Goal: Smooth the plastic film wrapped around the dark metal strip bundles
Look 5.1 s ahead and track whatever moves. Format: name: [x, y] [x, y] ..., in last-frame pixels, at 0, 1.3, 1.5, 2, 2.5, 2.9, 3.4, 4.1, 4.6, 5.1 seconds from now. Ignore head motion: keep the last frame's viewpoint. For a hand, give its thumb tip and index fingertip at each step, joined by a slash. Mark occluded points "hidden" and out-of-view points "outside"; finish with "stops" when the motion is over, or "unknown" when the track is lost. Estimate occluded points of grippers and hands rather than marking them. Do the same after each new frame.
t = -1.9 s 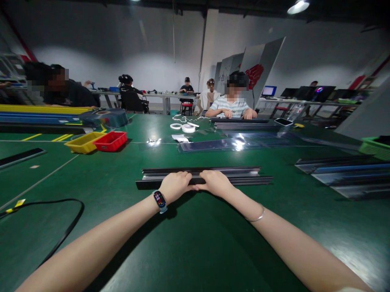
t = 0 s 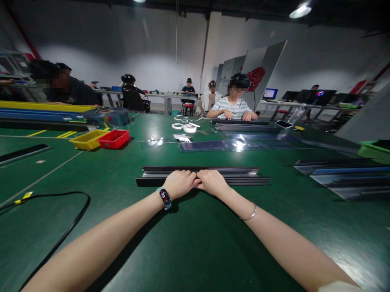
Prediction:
right hand: [195, 182]/[200, 180] [196, 183]/[204, 181] [196, 183]/[205, 181] [201, 183]/[202, 178] [200, 185]/[201, 179] [203, 169]/[200, 176] [195, 174]/[196, 180] [201, 175]/[202, 179] stops

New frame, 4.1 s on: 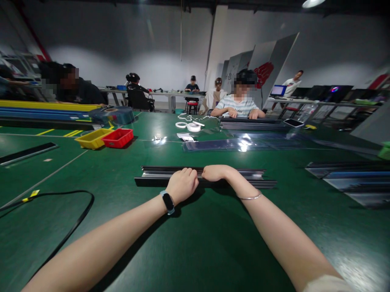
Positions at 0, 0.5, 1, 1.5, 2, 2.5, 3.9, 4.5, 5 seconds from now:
right hand: [205, 177]/[206, 181] [204, 176]/[206, 179] [206, 176]/[208, 179] [213, 174]/[216, 178] [214, 173]/[218, 181] [212, 173]/[217, 178] [208, 192]/[212, 182] [208, 189]/[212, 183] [209, 188]/[215, 183]

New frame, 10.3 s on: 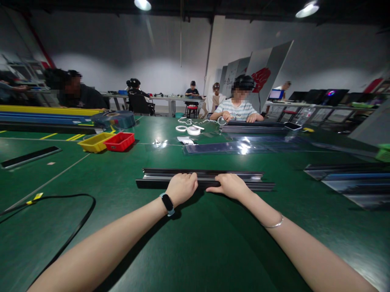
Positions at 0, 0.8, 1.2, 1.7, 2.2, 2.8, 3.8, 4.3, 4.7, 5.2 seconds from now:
dark metal strip bundle wrapped in plastic film: [204, 180] [204, 180] [204, 180] [201, 180] [198, 179] [198, 179] [198, 179] [198, 179] [198, 179] [191, 175]
right hand: [209, 190]/[218, 184] [208, 190]/[218, 185] [214, 192]/[224, 187] [215, 191]/[226, 188] [210, 189]/[220, 184] [210, 188]/[221, 183] [209, 189]/[220, 184] [209, 188]/[221, 184] [210, 188]/[220, 183] [212, 185]/[221, 180]

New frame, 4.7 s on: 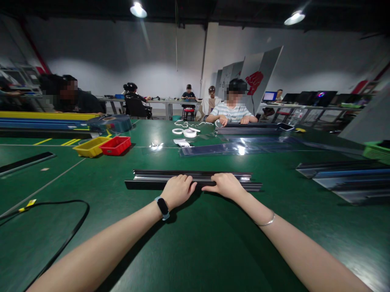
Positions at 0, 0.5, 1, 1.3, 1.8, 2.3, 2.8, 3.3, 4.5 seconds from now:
dark metal strip bundle wrapped in plastic film: [193, 181] [186, 177] stops

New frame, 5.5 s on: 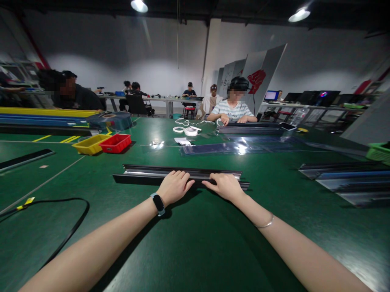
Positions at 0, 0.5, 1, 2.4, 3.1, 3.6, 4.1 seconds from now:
left hand: [194, 182]/[189, 181] [194, 183]/[188, 182] [194, 181]/[184, 181] [193, 180]/[183, 180] [193, 180]/[182, 180] stops
right hand: [205, 182]/[213, 182] [205, 182]/[213, 182] [206, 181]/[214, 183] [213, 173]/[220, 180] [213, 175]/[218, 181] [215, 172]/[223, 180] [213, 172]/[220, 179]

